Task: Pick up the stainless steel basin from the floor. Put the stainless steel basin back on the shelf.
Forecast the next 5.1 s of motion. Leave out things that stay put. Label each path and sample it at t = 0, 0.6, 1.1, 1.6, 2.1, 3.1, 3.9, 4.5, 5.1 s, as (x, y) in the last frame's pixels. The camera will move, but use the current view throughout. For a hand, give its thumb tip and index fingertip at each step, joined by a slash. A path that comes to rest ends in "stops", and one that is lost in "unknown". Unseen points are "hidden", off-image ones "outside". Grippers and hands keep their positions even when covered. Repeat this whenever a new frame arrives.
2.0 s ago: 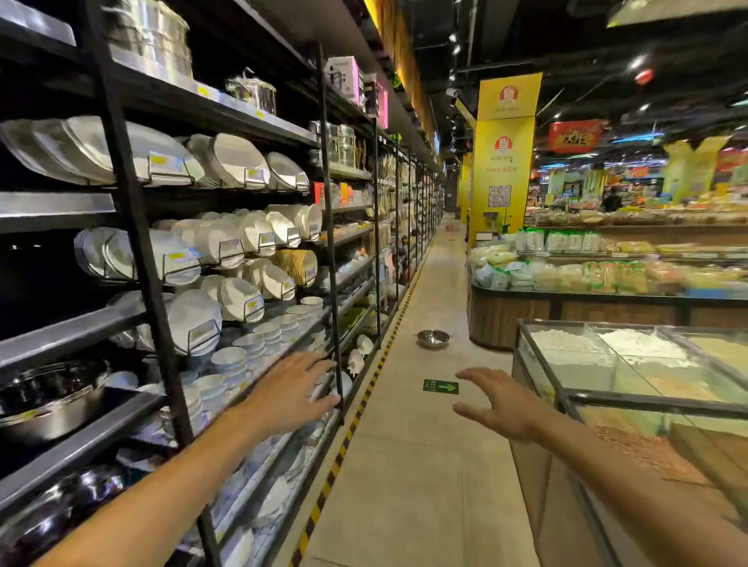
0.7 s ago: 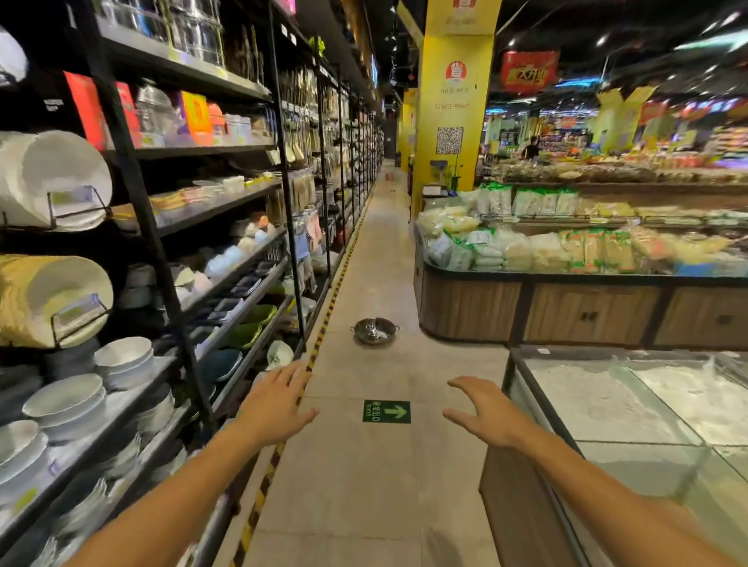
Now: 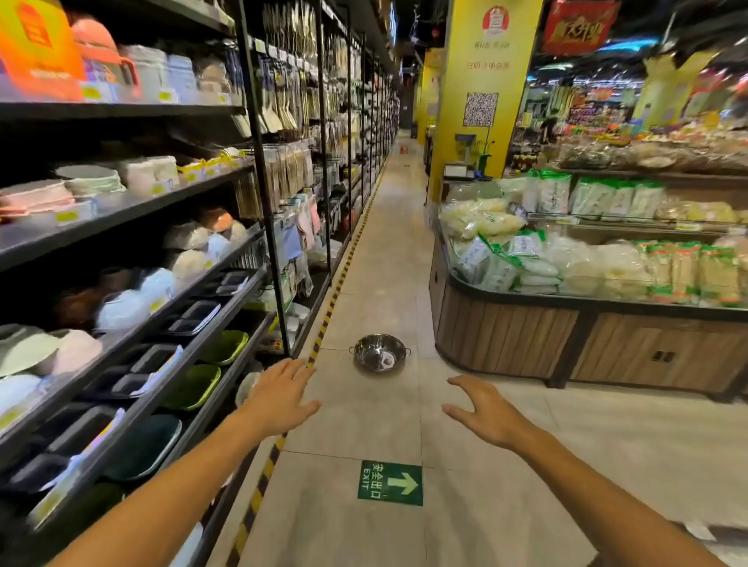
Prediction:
stainless steel divided basin with handles: (380, 354) (380, 354) (380, 354) (380, 354) (380, 354) (371, 277) (356, 214) (310, 243) (254, 417)
left hand: (323, 397)/(315, 362) (353, 293)/(346, 282) (361, 264)/(356, 258) (359, 294)/(353, 290) (361, 350)/(351, 344) (351, 274)/(339, 267) (338, 216)/(324, 195) (303, 255)/(264, 241) (314, 447)/(263, 486)
right hand: (443, 405)/(450, 381) (420, 294)/(425, 288) (412, 265)/(415, 262) (406, 295)/(410, 291) (400, 344)/(408, 339) (395, 276)/(401, 271) (382, 209)/(380, 202) (330, 227)/(319, 213) (237, 358)/(193, 341)

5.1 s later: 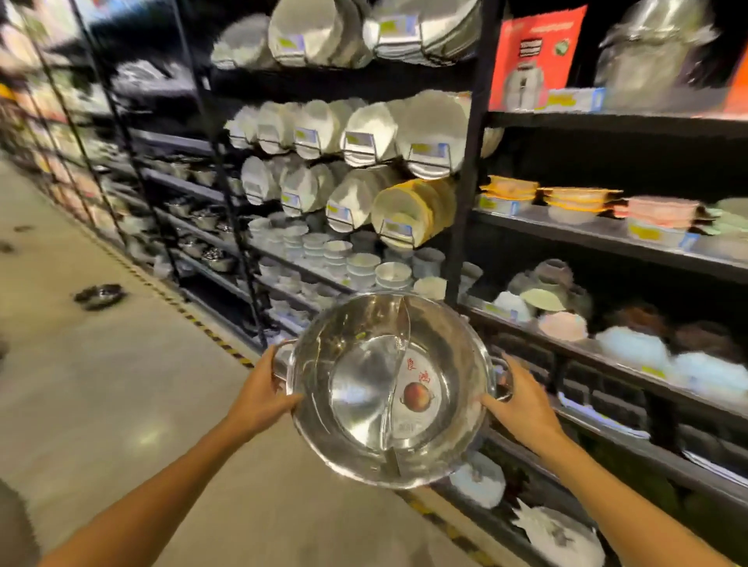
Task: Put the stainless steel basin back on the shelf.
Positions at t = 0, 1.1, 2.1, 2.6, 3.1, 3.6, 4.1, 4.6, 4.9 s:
stainless steel divided basin with handles: (392, 388) (111, 274) (83, 221) (93, 216) (116, 231) (156, 280) (191, 295) (208, 295) (213, 294)
left hand: (315, 394)/(296, 342) (51, 290)/(23, 267) (48, 233)/(28, 217) (66, 225)/(56, 216) (95, 240)/(88, 234) (140, 286)/(138, 280) (177, 296)/(177, 288) (196, 295)/(194, 290) (202, 297)/(202, 291)
right hand: (475, 391)/(499, 354) (174, 271)/(182, 256) (125, 223)/(136, 218) (132, 222)/(143, 217) (149, 240)/(165, 237) (183, 289)/(197, 285) (218, 302)/(228, 298) (231, 299)/(243, 297) (237, 300)/(247, 298)

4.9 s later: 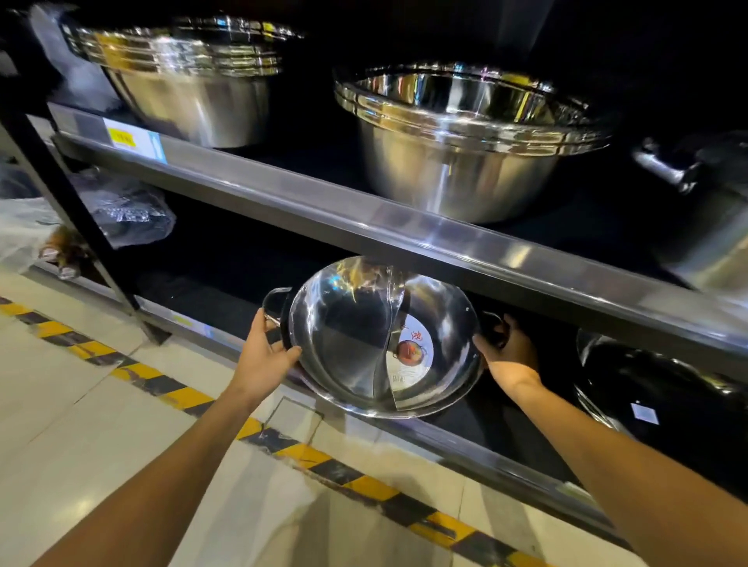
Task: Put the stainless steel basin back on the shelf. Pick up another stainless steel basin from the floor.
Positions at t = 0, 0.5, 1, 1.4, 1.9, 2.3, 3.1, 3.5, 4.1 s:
stainless steel divided basin with handles: (385, 336) (394, 334) (395, 338) (412, 340) (414, 337) (399, 330) (399, 330) (399, 330) hidden
left hand: (301, 349)/(293, 316) (330, 357)/(301, 307) (323, 369)/(313, 335) (348, 387)/(347, 351) (357, 395)/(363, 353) (163, 498)/(173, 436) unknown
right hand: (472, 334)/(503, 317) (475, 354)/(509, 333) (444, 401)/(450, 366) (474, 402)/(486, 369) (459, 398)/(473, 366) (316, 429)/(319, 386) unknown

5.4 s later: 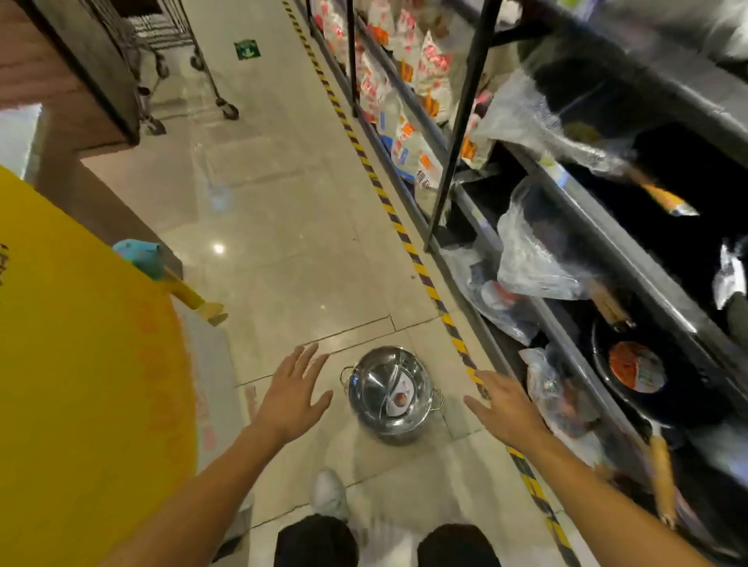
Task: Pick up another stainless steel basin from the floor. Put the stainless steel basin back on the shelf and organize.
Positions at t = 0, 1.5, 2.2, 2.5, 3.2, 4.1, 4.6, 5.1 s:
stainless steel divided basin with handles: (390, 392) (392, 385) (353, 321) (355, 299) (507, 404) outside outside outside
left hand: (332, 390)/(324, 355) (356, 388)/(338, 359) (289, 319)/(257, 275) (264, 292)/(233, 223) (333, 418)/(279, 235) outside unknown
right hand: (466, 397)/(477, 374) (426, 398)/(447, 387) (411, 333)/(449, 305) (431, 317)/(490, 284) outside unknown

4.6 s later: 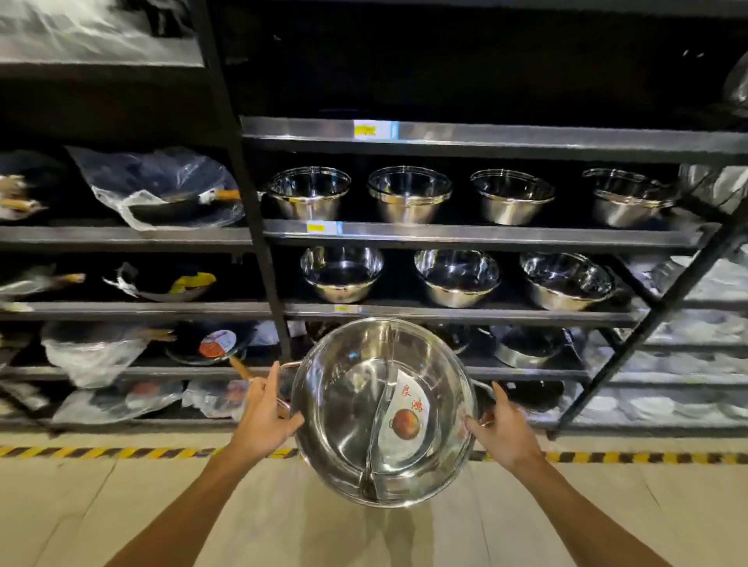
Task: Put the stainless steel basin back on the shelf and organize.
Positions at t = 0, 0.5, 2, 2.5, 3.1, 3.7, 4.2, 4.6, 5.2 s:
stainless steel divided basin with handles: (383, 412) (349, 409) (349, 402) (348, 389) (345, 392) (348, 393) (348, 389) (350, 388) (356, 388)
left hand: (307, 411)/(272, 361) (299, 422)/(267, 398) (319, 419)/(300, 410) (329, 407)/(305, 400) (324, 410)/(320, 405) (343, 426)/(337, 412) (341, 418)/(336, 405) (348, 413)/(340, 398) (405, 412)/(397, 394)
right hand: (463, 417)/(498, 383) (403, 399)/(420, 372) (380, 390)/(385, 390) (375, 393)/(375, 384) (368, 393)/(374, 378) (370, 406)/(371, 392) (366, 413)/(365, 395) (372, 411)/(369, 393) (444, 409)/(444, 396)

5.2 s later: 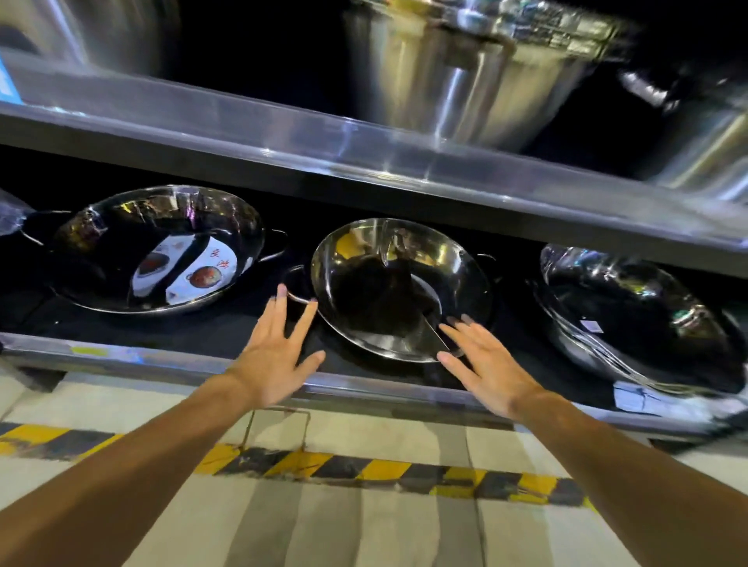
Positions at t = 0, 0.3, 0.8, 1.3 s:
left hand: (321, 350)/(306, 297) (331, 342)/(322, 299) (335, 342)/(335, 294) (333, 331)/(332, 291)
right hand: (442, 355)/(443, 322) (458, 354)/(455, 323) (442, 366)/(446, 324) (437, 358)/(443, 318)

